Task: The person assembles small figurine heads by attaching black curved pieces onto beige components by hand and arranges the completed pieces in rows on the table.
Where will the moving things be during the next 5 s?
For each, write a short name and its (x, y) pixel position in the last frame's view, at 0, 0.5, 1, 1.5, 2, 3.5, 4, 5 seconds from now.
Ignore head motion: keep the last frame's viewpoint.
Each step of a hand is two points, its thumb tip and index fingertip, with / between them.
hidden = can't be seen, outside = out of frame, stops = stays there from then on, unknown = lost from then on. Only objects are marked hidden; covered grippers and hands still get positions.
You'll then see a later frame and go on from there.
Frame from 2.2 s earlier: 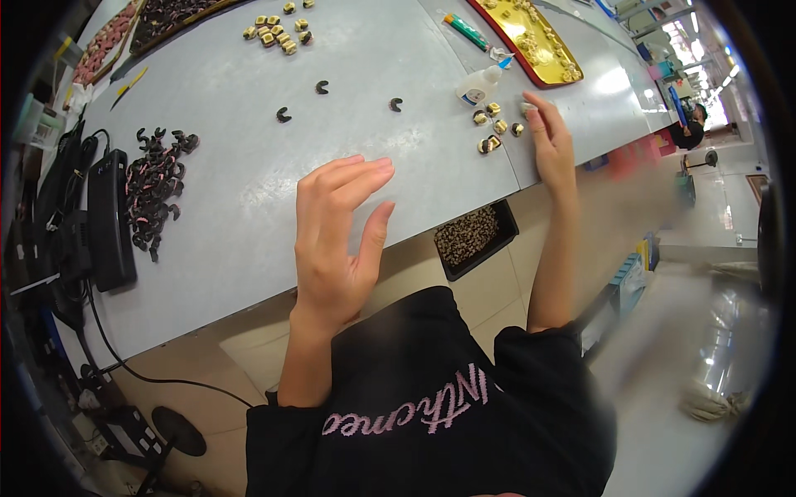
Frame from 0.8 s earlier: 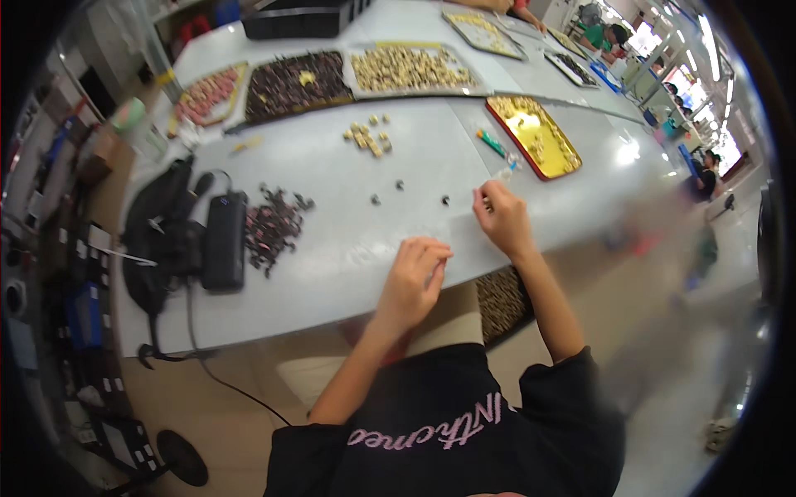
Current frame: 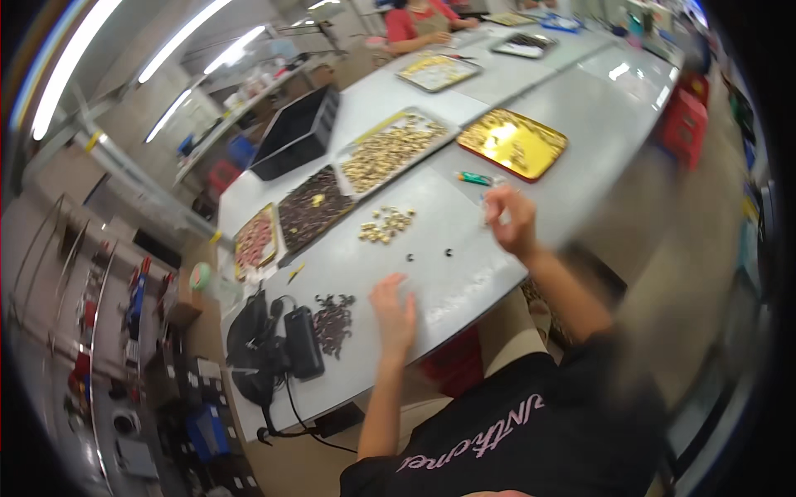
left hand: (414, 297)/(407, 279) (406, 290)/(398, 273) (401, 281)/(389, 272) (375, 303)/(399, 306) (318, 312)/(571, 299) (341, 291)/(513, 304) (369, 302)/(513, 309) (404, 325)/(510, 298)
right hand: (481, 202)/(482, 197) (523, 163)/(529, 160) (555, 169)/(555, 168) (537, 199)/(538, 196) stops

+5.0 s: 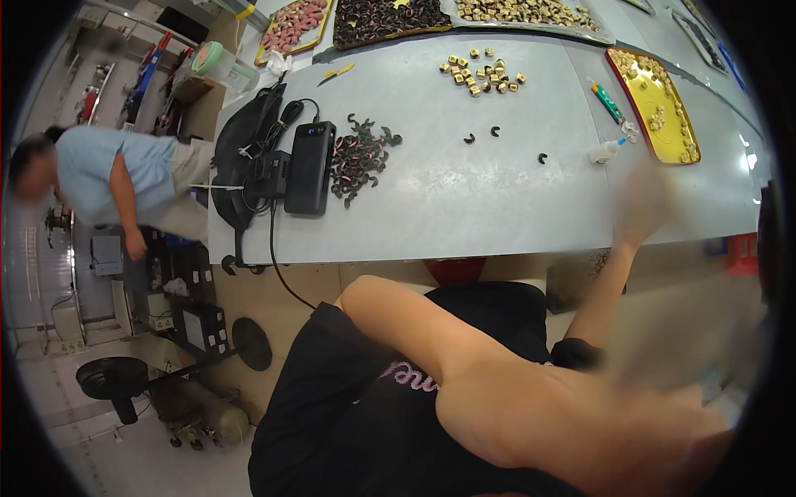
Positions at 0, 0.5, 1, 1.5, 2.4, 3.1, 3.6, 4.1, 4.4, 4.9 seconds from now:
black curved piece: (469, 139) (469, 139) (469, 139) (468, 132) (515, 166) (519, 177) hidden hidden hidden hidden
beige figurine head component: hidden hidden hidden hidden (572, 181) (533, 185) (600, 198) (622, 174) stops
left hand: (535, 423)/(644, 446) (461, 198)/(589, 231) (474, 146)/(463, 125) (466, 140)/(466, 128) (516, 181)/(510, 157) (518, 195)/(508, 169) (525, 179)/(526, 155) (533, 170)/(539, 154) stops
right hand: (641, 168)/(644, 167) (640, 167)/(646, 170) (638, 170)/(641, 168) (638, 166)/(637, 164) (575, 187)/(575, 172) (535, 187)/(531, 177) (596, 202)/(592, 187) (622, 178)/(629, 164) (655, 127)/(664, 138) (666, 120)/(670, 122)

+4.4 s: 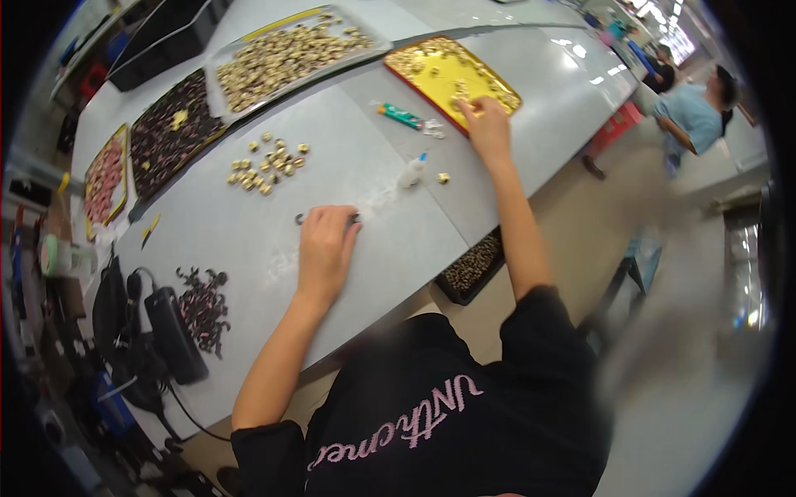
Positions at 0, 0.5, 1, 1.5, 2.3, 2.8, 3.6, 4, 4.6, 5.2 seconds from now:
black curved piece: (354, 219) (358, 224) (371, 240) (370, 238) (379, 248) hidden hidden hidden hidden hidden
black curved piece: (298, 219) (298, 219) (298, 219) (298, 219) (298, 219) (301, 219) (305, 218) (308, 222) (358, 235) (348, 248)
beige figurine head component: hidden hidden (375, 237) (360, 239) (361, 253) (457, 184) (446, 168) stops
beige figurine head component: hidden hidden hidden hidden hidden hidden hidden (467, 95) (389, 230) (361, 247)
left hand: (357, 228)/(354, 214) (359, 234)/(350, 214) (377, 248)/(358, 228) (377, 248)/(355, 229) (380, 255)/(366, 239) (316, 221)/(305, 210) (308, 227)/(303, 212) (309, 233)/(302, 213) (362, 245)/(340, 224) (357, 259)/(340, 238)
right hand: (460, 103)/(474, 107) (468, 91)/(474, 89) (407, 237)/(402, 222) (394, 240)/(389, 225) (391, 245)/(391, 234) (470, 181)/(467, 171) (467, 94)/(473, 91) (472, 96)/(469, 92) (395, 228)/(390, 222) (365, 244)/(354, 234)

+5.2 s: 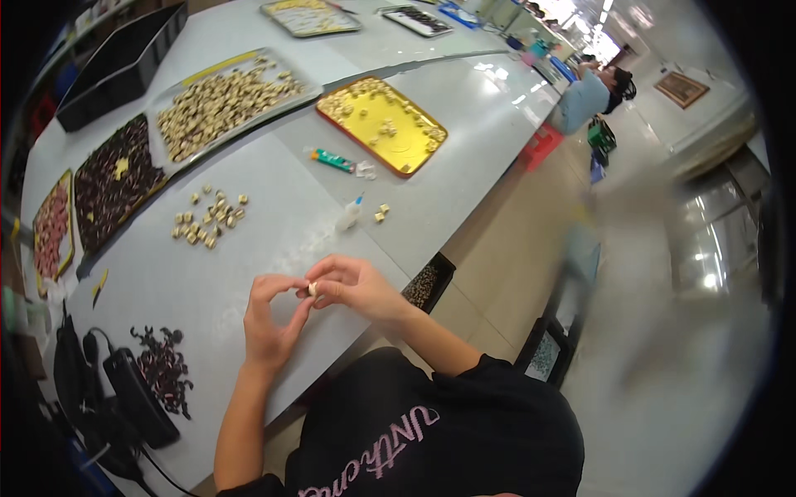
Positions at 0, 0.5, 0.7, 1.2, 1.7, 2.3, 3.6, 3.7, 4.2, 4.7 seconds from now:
beige figurine head component: (313, 290) (372, 264) (422, 224) (395, 213) hidden hidden hidden hidden hidden hidden
left hand: (311, 302)/(294, 283) (302, 296)/(289, 278) (298, 283)/(292, 266) (292, 290)/(298, 282) (293, 286)/(300, 281) (274, 271)/(280, 264) unknown
right hand: (318, 286)/(306, 278) (374, 263)/(358, 254) (424, 218)/(414, 215) (383, 208)/(385, 194) (374, 206)/(385, 210) (358, 235)/(369, 243) (222, 180)/(226, 179) (225, 178)/(229, 178) stops

